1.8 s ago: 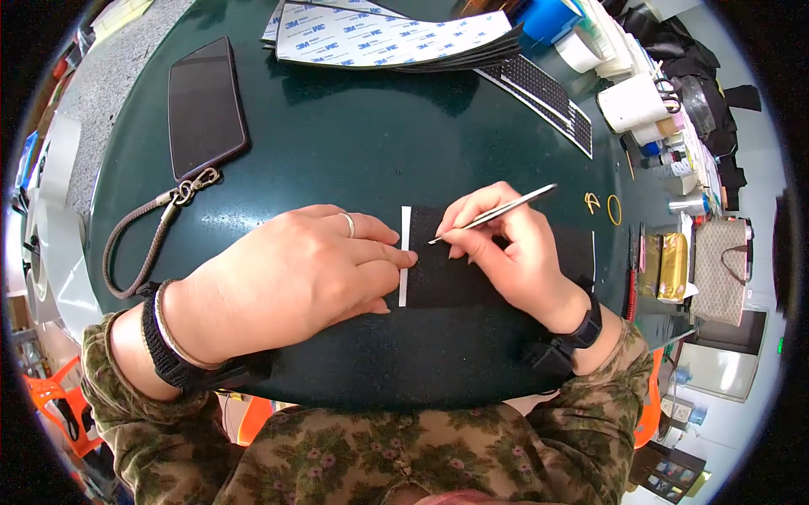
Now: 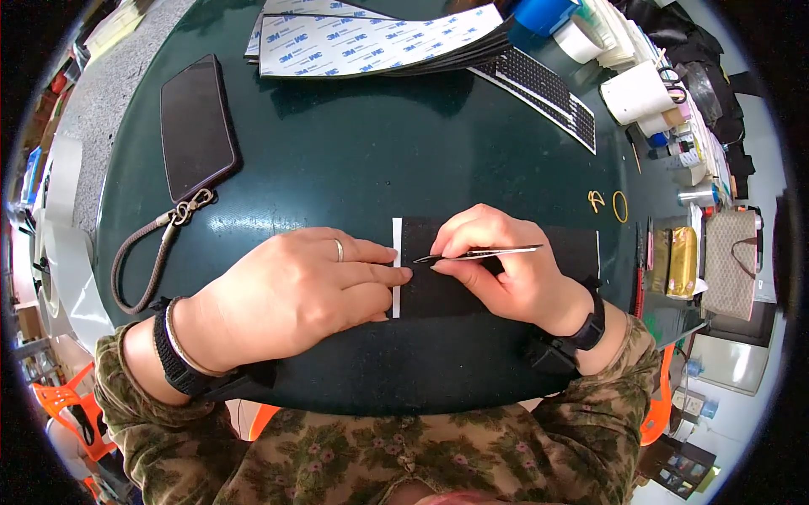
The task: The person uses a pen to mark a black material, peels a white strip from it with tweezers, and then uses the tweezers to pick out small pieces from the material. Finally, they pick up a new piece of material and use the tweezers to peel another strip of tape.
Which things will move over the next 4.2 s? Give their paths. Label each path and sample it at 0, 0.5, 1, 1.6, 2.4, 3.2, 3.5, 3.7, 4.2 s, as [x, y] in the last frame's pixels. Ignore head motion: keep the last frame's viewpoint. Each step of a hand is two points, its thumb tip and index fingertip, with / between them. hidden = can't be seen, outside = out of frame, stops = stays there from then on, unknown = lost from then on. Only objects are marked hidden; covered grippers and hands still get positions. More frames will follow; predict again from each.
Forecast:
dark curved metal tweezers: [480, 254] [483, 234] [478, 253] [478, 252] [479, 249] [480, 238] [483, 216] [484, 227] [484, 226]
left hand: [372, 321]/[369, 306] [371, 321]/[368, 307] [374, 320]/[370, 304] [374, 318]/[371, 303] [372, 315]/[368, 303] [368, 311]/[383, 287] [369, 310]/[387, 282] [369, 311]/[387, 283] [370, 306]/[380, 284]
right hand: [439, 267]/[449, 252] [443, 266]/[453, 243] [438, 259]/[446, 243] [437, 262]/[444, 245] [439, 260]/[451, 247] [440, 251]/[451, 236] [442, 249]/[451, 234] [444, 244]/[455, 229] [445, 251]/[456, 231]

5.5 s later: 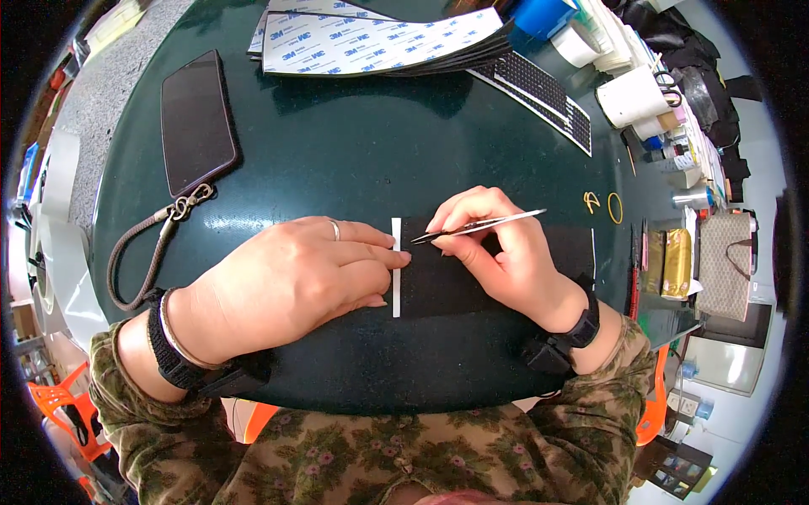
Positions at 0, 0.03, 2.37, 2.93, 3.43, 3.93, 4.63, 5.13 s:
dark curved metal tweezers: [480, 225] [481, 227] [480, 212] [480, 211] [485, 202] [478, 214] [488, 198] [477, 295]
left hand: [369, 306]/[392, 277] [370, 306]/[392, 277] [372, 289]/[377, 266] [371, 286]/[383, 260] unknown
right hand: [443, 244]/[449, 224] [442, 244]/[449, 226] [441, 227]/[449, 213] [440, 225]/[449, 211] [444, 220]/[453, 207] [440, 224]/[447, 211] [445, 218]/[455, 204] [431, 278]/[431, 261]

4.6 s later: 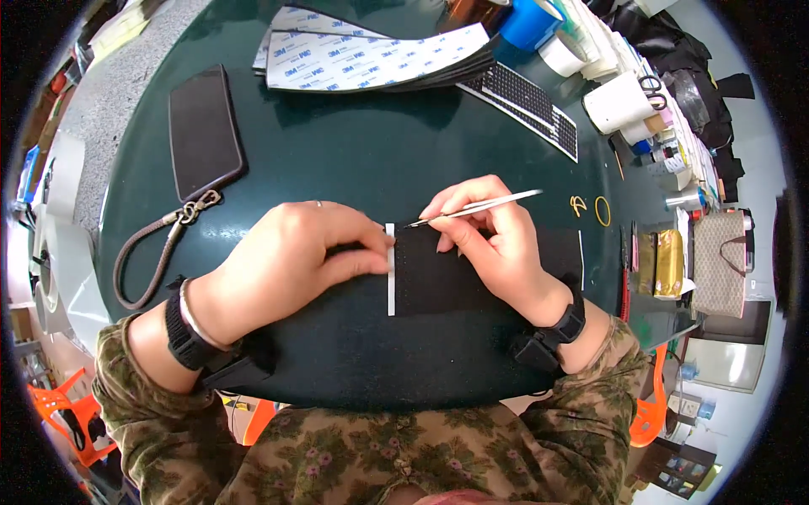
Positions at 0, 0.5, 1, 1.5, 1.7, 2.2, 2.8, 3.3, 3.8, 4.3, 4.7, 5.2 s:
dark curved metal tweezers: [475, 207] [465, 296] [477, 249] [497, 212] [482, 225] [446, 217] [518, 211] [562, 401] [512, 379] hidden hidden hidden
left hand: [376, 272]/[376, 252] [399, 249]/[398, 241] [362, 194]/[361, 197] [385, 226]/[389, 221] [383, 232]/[386, 224] [356, 234]/[355, 231] [342, 200]/[339, 204] [442, 299]/[428, 288] [602, 396]/[589, 393] [571, 405]/[572, 395] stops
right hand: [436, 226]/[444, 213] [423, 281]/[421, 265] [446, 243]/[455, 234] [471, 201]/[439, 222] [455, 208]/[425, 225] [418, 205]/[392, 230] [486, 203]/[458, 230] [568, 391]/[550, 395] [509, 365]/[497, 365] [474, 349]/[465, 342] [473, 347]/[465, 339] [451, 342]/[454, 326]

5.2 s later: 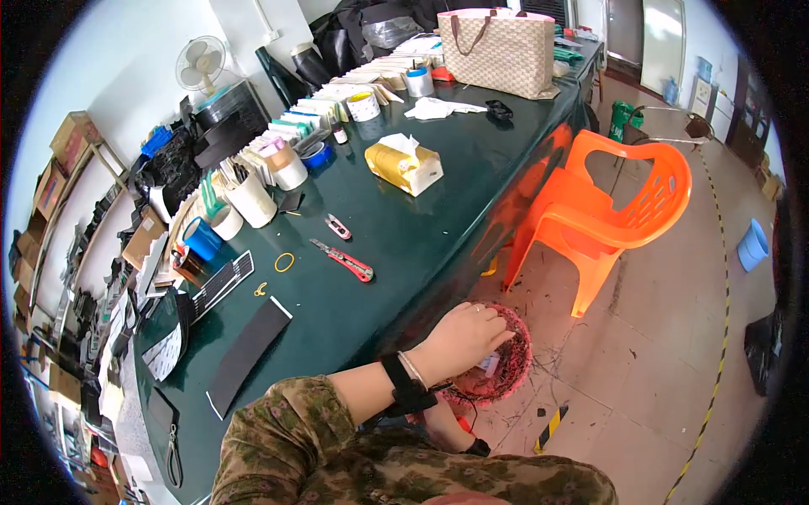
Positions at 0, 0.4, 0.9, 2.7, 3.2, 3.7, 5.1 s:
left hand: [504, 341]/[492, 334] [498, 348]/[489, 343] [462, 348]/[478, 305] [202, 367]/[210, 368] [203, 368]/[209, 367] [199, 362]/[195, 344] [197, 359]/[198, 353]
right hand: [407, 401]/[402, 390] [409, 409]/[406, 386] [443, 376]/[442, 377] unknown

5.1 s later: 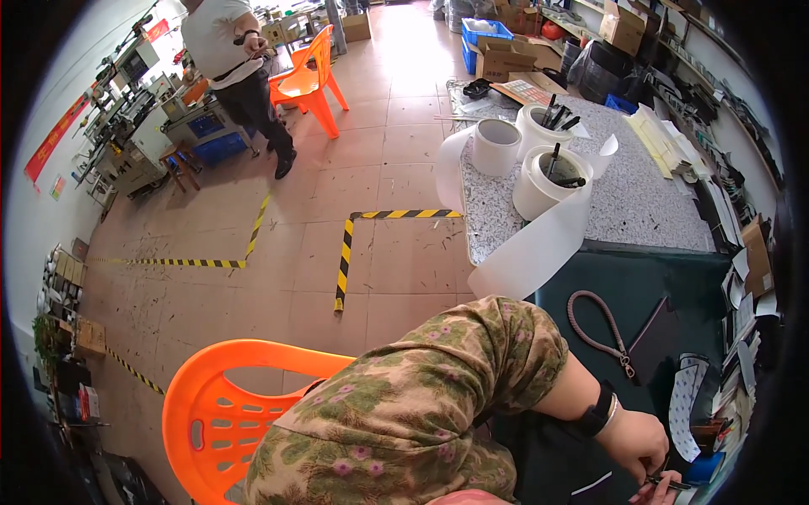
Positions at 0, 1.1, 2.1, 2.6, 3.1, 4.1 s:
dark curved metal tweezers: [667, 482] outside outside stops
silver metal tweezers: hidden hidden [602, 327] [604, 324] [654, 364] [649, 466]
left hand: [635, 486]/[640, 476] [629, 474]/[627, 461] [574, 373]/[576, 365] [587, 316]/[590, 305] [644, 362]/[643, 358] [640, 447]/[648, 446]
right hand: [671, 474]/[661, 474] outside outside outside outside outside

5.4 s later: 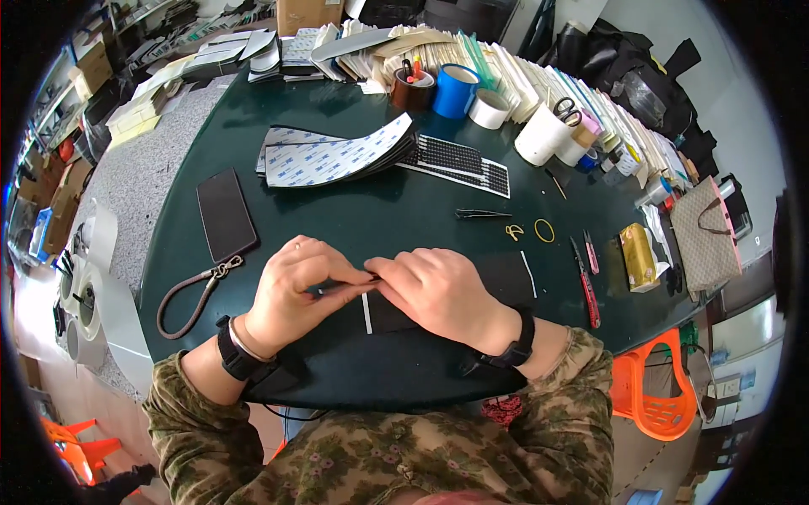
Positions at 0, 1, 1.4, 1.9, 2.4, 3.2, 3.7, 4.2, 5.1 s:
silver metal tweezers: hidden [495, 246] [442, 250] [428, 258] [432, 242] [428, 237] [429, 233] [510, 197] [606, 158]
black sheet with white ends: [493, 278] [442, 294] [445, 299] [439, 304] [440, 303] [447, 301] stops
left hand: [354, 289]/[357, 276] [357, 296]/[365, 279] [357, 295]/[368, 276] [342, 324]/[368, 302] [354, 376]/[388, 338] [353, 389]/[393, 350] [350, 382]/[384, 348] [353, 338]/[378, 301] [334, 260]/[328, 255]
right hand: [381, 280]/[373, 262] [475, 255]/[469, 242] [426, 265]/[424, 252] [416, 276]/[416, 267] [412, 260]/[417, 252] [410, 257]/[414, 247] [420, 247]/[421, 242] [488, 203]/[492, 195] [586, 151]/[594, 145]

